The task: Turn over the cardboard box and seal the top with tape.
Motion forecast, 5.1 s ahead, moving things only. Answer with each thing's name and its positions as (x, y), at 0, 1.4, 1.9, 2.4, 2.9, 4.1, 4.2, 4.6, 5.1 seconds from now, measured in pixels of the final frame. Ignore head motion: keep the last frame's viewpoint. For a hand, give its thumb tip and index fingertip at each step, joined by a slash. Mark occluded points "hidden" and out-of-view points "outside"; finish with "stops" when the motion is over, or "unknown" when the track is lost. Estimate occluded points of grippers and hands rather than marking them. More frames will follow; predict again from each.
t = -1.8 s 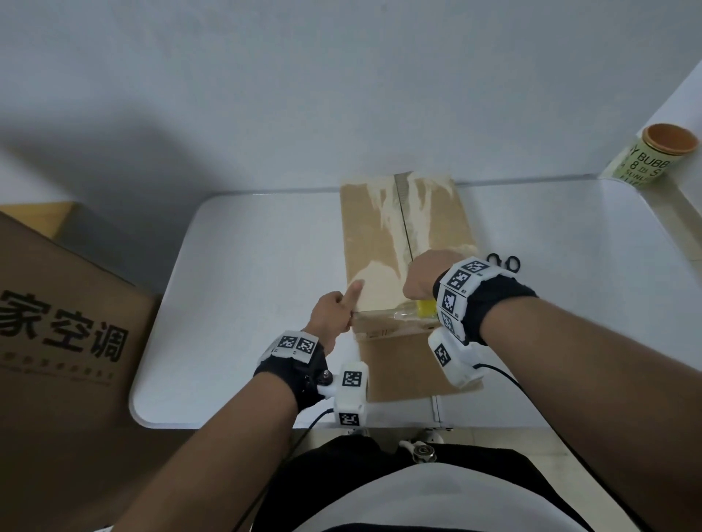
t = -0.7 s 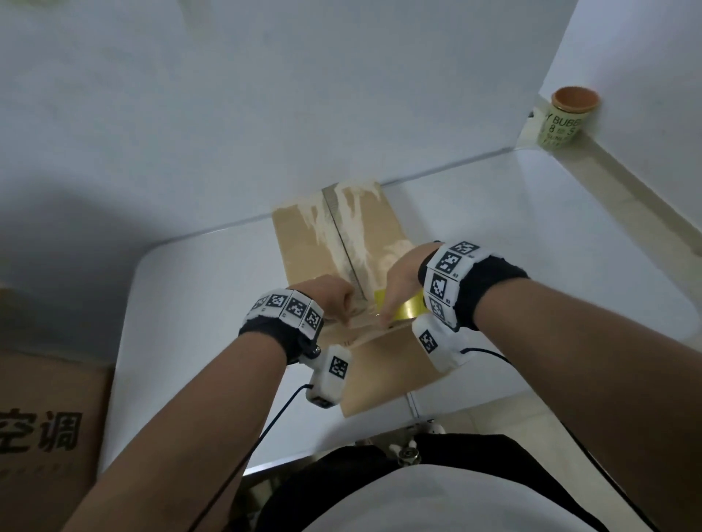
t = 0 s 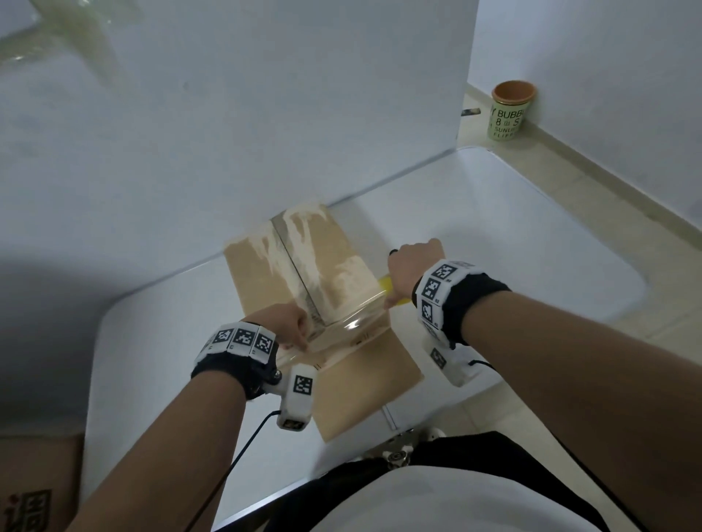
yellow tape roll: (395, 289) (400, 276) (393, 284) (402, 280) (423, 273) (416, 261) (415, 251) stops
black-handled scissors: (404, 259) (404, 259) (404, 259) (404, 259) (404, 259) (404, 259) (404, 259) (412, 267) (426, 254)
left hand: (305, 349)/(299, 335) (301, 348)/(300, 335) (349, 321)/(335, 314) (383, 299)/(376, 292) (378, 301)/(370, 294) (407, 264)/(406, 266) (403, 260)/(400, 261) (402, 256)/(403, 256) (403, 258)/(405, 257)
right hand: (377, 303)/(404, 286) (401, 273)/(408, 273) (391, 278)/(400, 270) (399, 284)/(417, 289) (414, 281)/(428, 272) (435, 216)/(427, 215) (448, 217)/(439, 218) (432, 262)/(407, 244) (448, 265)/(444, 263)

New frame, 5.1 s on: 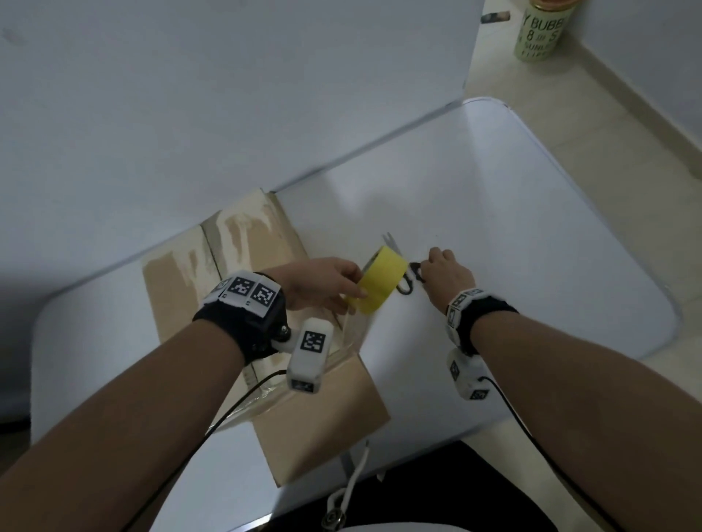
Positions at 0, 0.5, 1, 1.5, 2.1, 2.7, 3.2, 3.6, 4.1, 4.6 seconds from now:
yellow tape roll: (380, 279) (378, 282) (398, 303) (410, 316) (409, 315) (399, 279) (388, 294) (398, 292) (442, 266) (484, 268)
black-handled scissors: (404, 267) (417, 280) (425, 337) (392, 369) (383, 366) (441, 327) (433, 298) (431, 312) stops
left hand: (365, 296)/(368, 294) (365, 296)/(368, 294) (386, 305)/(389, 300) (390, 312)/(397, 309) (390, 315)/(396, 307) (385, 280)/(389, 272) (375, 291)/(375, 278) (380, 292)/(383, 277) (403, 280)/(417, 269) (339, 265)/(356, 266)
right hand: (431, 277)/(428, 271) (421, 277)/(429, 269) (416, 346)/(422, 343) (394, 383)/(381, 382) (369, 378)/(371, 376) (433, 334)/(446, 350) (443, 303)/(453, 284) (405, 263)/(402, 250) (413, 279)/(408, 259) (459, 282)/(440, 238)

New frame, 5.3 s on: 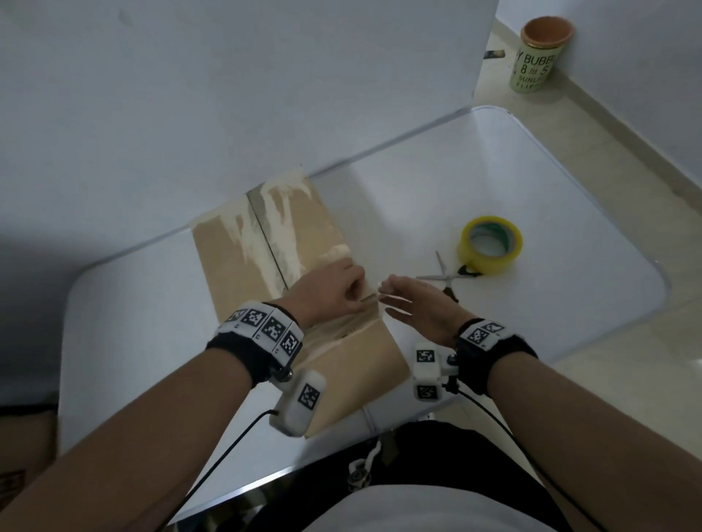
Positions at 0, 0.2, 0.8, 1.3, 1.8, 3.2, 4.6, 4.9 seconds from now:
brown cardboard box: (298, 294) (298, 294) (298, 294) (298, 294) (295, 297) (252, 323) (252, 316) (290, 308)
left hand: (369, 303)/(354, 292) (372, 304)/(353, 295) (356, 313)/(356, 300) (356, 316)/(352, 305) (222, 308)/(207, 302) (176, 340)/(130, 345) (189, 350)/(187, 349) (222, 316)/(220, 311)
right hand: (391, 277)/(386, 286) (387, 283)/(386, 286) (371, 289)/(368, 293) (351, 251)/(346, 244) (354, 251)/(351, 245) (295, 213)/(319, 219) (301, 256)/(308, 249) (343, 247)/(358, 271)

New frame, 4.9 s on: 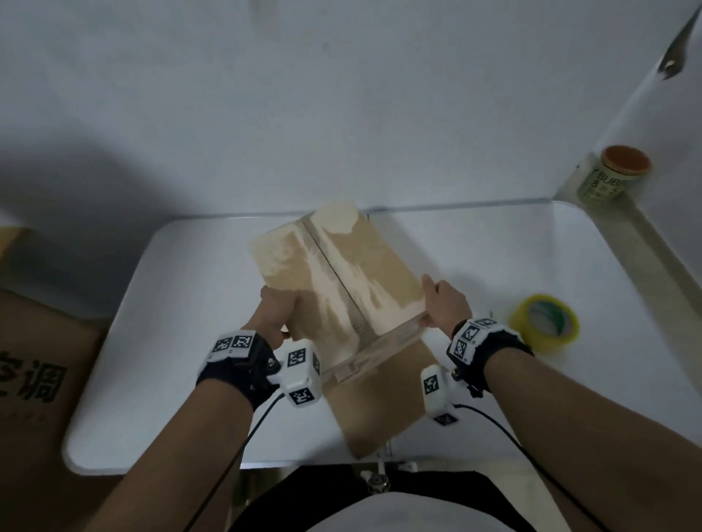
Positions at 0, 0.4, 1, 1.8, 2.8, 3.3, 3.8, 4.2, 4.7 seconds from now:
brown cardboard box: (349, 313) (369, 304) (361, 313) stops
yellow tape roll: (545, 321) (545, 321) (550, 318) (492, 250) (364, 248) (350, 246) stops
left hand: (300, 295)/(293, 292) (313, 271)/(309, 260) (384, 232)/(395, 219) (434, 222)/(436, 220) (336, 226)/(345, 207) (323, 224)/(326, 224) (322, 217)/(325, 221) (325, 220)/(327, 226) (323, 218)/(322, 223)
right hand: (423, 275)/(426, 300) (433, 291)/(434, 319) (514, 311)/(527, 297) (501, 233)/(495, 234) (357, 204)/(360, 208) (336, 214)/(340, 213) stops

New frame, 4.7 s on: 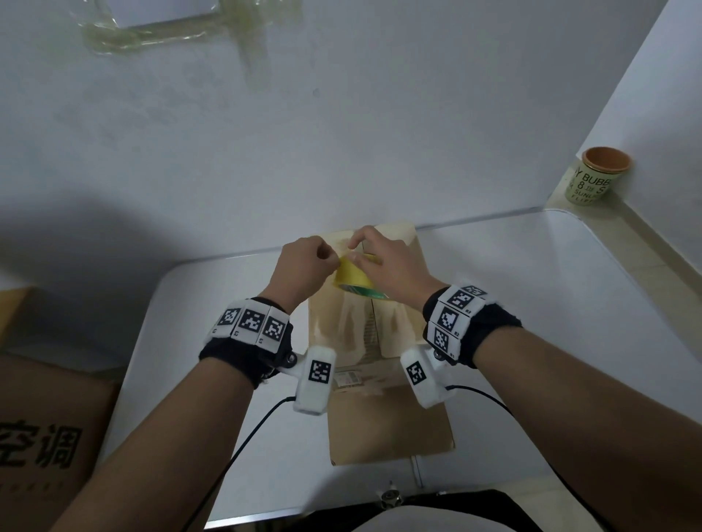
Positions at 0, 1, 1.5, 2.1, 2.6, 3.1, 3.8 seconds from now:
yellow tape roll: (362, 274) (357, 270) (358, 271) (362, 300) (355, 296) (407, 340) (426, 363)
left hand: (332, 254)/(331, 259) (329, 270)/(330, 282) (334, 267)/(334, 274) (337, 268)/(330, 272) (314, 253)/(305, 260) (295, 294)/(287, 302) (289, 362)/(287, 369)
right hand: (349, 251)/(352, 248) (348, 251)/(352, 244) (349, 257)/(357, 252) (345, 281)/(362, 284) (345, 266)/(352, 273) (386, 329)/(402, 329) (405, 340)/(424, 353)

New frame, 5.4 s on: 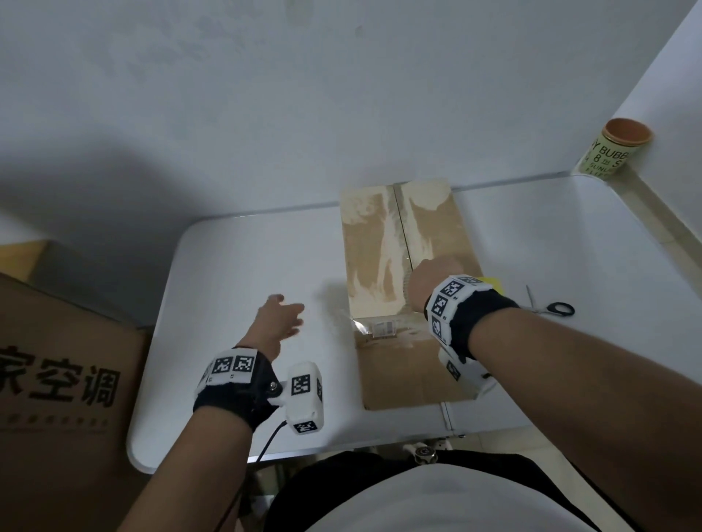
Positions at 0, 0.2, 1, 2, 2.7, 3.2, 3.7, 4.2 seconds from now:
yellow tape roll: hidden (459, 294) (434, 315) (433, 312) (432, 310) (434, 309) (442, 306) (464, 306)
left hand: (300, 306)/(288, 298) (346, 276)/(347, 274) (389, 312)/(378, 305) (352, 304)/(377, 331) (357, 325)/(360, 317) (380, 312)/(349, 276) (408, 313)/(404, 307) (408, 318)/(402, 307)

